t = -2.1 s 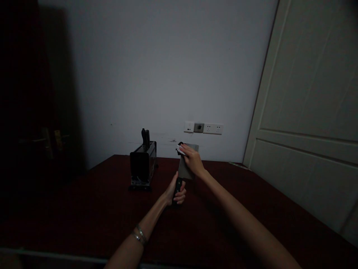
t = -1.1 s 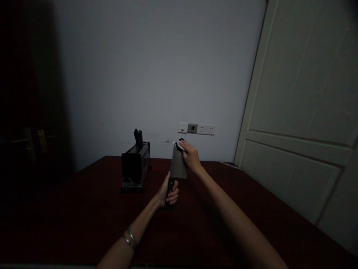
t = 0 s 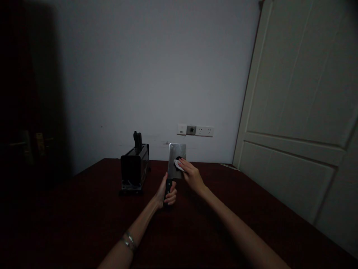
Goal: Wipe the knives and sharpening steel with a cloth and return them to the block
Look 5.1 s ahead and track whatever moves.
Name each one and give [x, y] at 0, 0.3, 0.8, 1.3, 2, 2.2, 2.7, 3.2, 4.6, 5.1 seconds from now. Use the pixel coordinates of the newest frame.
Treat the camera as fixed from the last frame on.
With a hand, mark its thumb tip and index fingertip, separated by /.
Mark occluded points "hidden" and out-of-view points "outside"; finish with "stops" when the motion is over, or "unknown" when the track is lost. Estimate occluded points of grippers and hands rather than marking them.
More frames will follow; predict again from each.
steel cleaver with black handle: [175, 168] [176, 170] [176, 169] [179, 161] [178, 170] [177, 169] [175, 169] [178, 161] stops
black and white folded cloth: [178, 164] [183, 151] [180, 157] [172, 168] [176, 156] [180, 154] [178, 163] [173, 169] [168, 172] [165, 170]
left hand: [168, 174]/[170, 191] [169, 175]/[171, 192] [169, 174]/[171, 192] [170, 174]/[172, 191] [170, 174]/[172, 192] [169, 174]/[172, 191] [168, 173]/[171, 190] [173, 180]/[172, 189] [180, 191]/[175, 191] [178, 190]/[173, 191]
right hand: [184, 170]/[176, 162] [186, 158]/[179, 151] [184, 163]/[177, 156] [179, 173]/[169, 166] [181, 161]/[173, 155] [184, 161]/[177, 154] [183, 170]/[175, 164] [178, 176]/[170, 171] [172, 178]/[165, 174] [170, 177]/[163, 173]

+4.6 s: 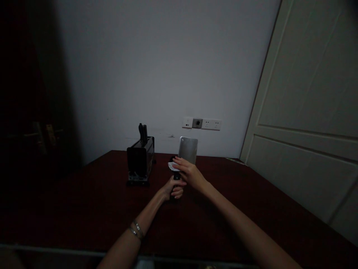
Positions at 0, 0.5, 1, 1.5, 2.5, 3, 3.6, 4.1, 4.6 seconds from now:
steel cleaver with black handle: [186, 157] [184, 155] [187, 156] [182, 159] [185, 162] [179, 158] [179, 159] [173, 157] [173, 157]
black and white folded cloth: [173, 165] [171, 163] [177, 166] [189, 161] [196, 169] [195, 169] [190, 159] [179, 163] [179, 164]
left hand: [185, 184]/[181, 184] [184, 183]/[179, 183] [186, 185]/[181, 183] [178, 170]/[178, 181] [184, 173]/[185, 178] [185, 172]/[182, 175] [187, 175]/[184, 178] [183, 171]/[181, 173] [183, 172]/[181, 174]
right hand: [178, 171]/[171, 166] [176, 170]/[168, 166] [183, 173]/[174, 168] [194, 167]/[190, 160] [195, 166]/[195, 162] [195, 166]/[194, 163] [189, 162]/[189, 153] [181, 167]/[176, 165] [180, 168]/[176, 167]

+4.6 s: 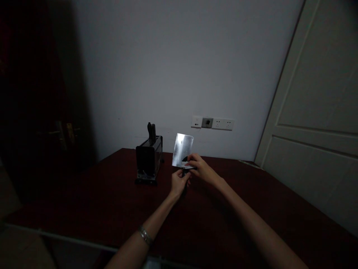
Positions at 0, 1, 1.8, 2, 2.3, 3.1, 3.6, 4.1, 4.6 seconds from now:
black and white folded cloth: [188, 164] [187, 163] [188, 166] [187, 166] [189, 167] [188, 165] [187, 165] [195, 165] [195, 183]
right hand: [189, 169]/[184, 167] [192, 172]/[183, 166] [193, 173]/[186, 172] [192, 174]/[184, 173] [194, 175]/[187, 174] [190, 174]/[185, 174] [189, 173]/[184, 174] [201, 172]/[194, 168] [197, 186]/[192, 181]

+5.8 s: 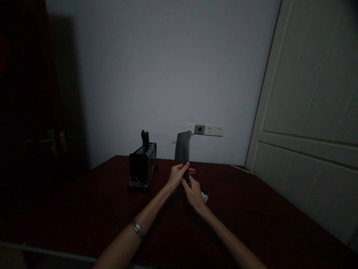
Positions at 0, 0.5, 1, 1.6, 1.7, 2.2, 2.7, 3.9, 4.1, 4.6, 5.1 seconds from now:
steel cleaver with black handle: [183, 154] [189, 153] [185, 155] [177, 139] [172, 131] [143, 111] [132, 117] [135, 129] [136, 129] stops
left hand: [189, 162]/[191, 168] [182, 165]/[187, 160] [194, 175]/[198, 179] [184, 134]/[186, 127] [178, 123]/[179, 116] [148, 94]/[147, 92] [137, 95]/[136, 96] [140, 110]/[140, 111] [141, 111]/[141, 112] [142, 112]/[141, 113] [143, 114]/[143, 114]
right hand: [182, 178]/[179, 178] [191, 176]/[191, 181] [190, 179]/[192, 187] [197, 170]/[192, 185] [190, 173]/[188, 187] [162, 192]/[164, 192] [161, 194]/[162, 191] stops

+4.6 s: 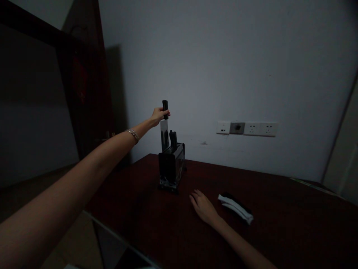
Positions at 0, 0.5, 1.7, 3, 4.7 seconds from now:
steel cleaver with black handle: [164, 129] [165, 130] [166, 138] [167, 144] [166, 144]
left hand: [169, 111]/[169, 111] [170, 112]/[170, 113] [170, 124]/[169, 124] [170, 141]/[170, 141] unknown

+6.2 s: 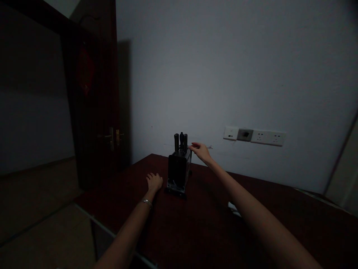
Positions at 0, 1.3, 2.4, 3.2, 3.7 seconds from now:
slim knife with black handle: [186, 146] [186, 145] [186, 131] [203, 107] [232, 134]
right hand: [188, 147]/[190, 144] [183, 146]/[183, 145] [183, 124]/[184, 124] [201, 94]/[203, 94] [227, 121]/[227, 121]

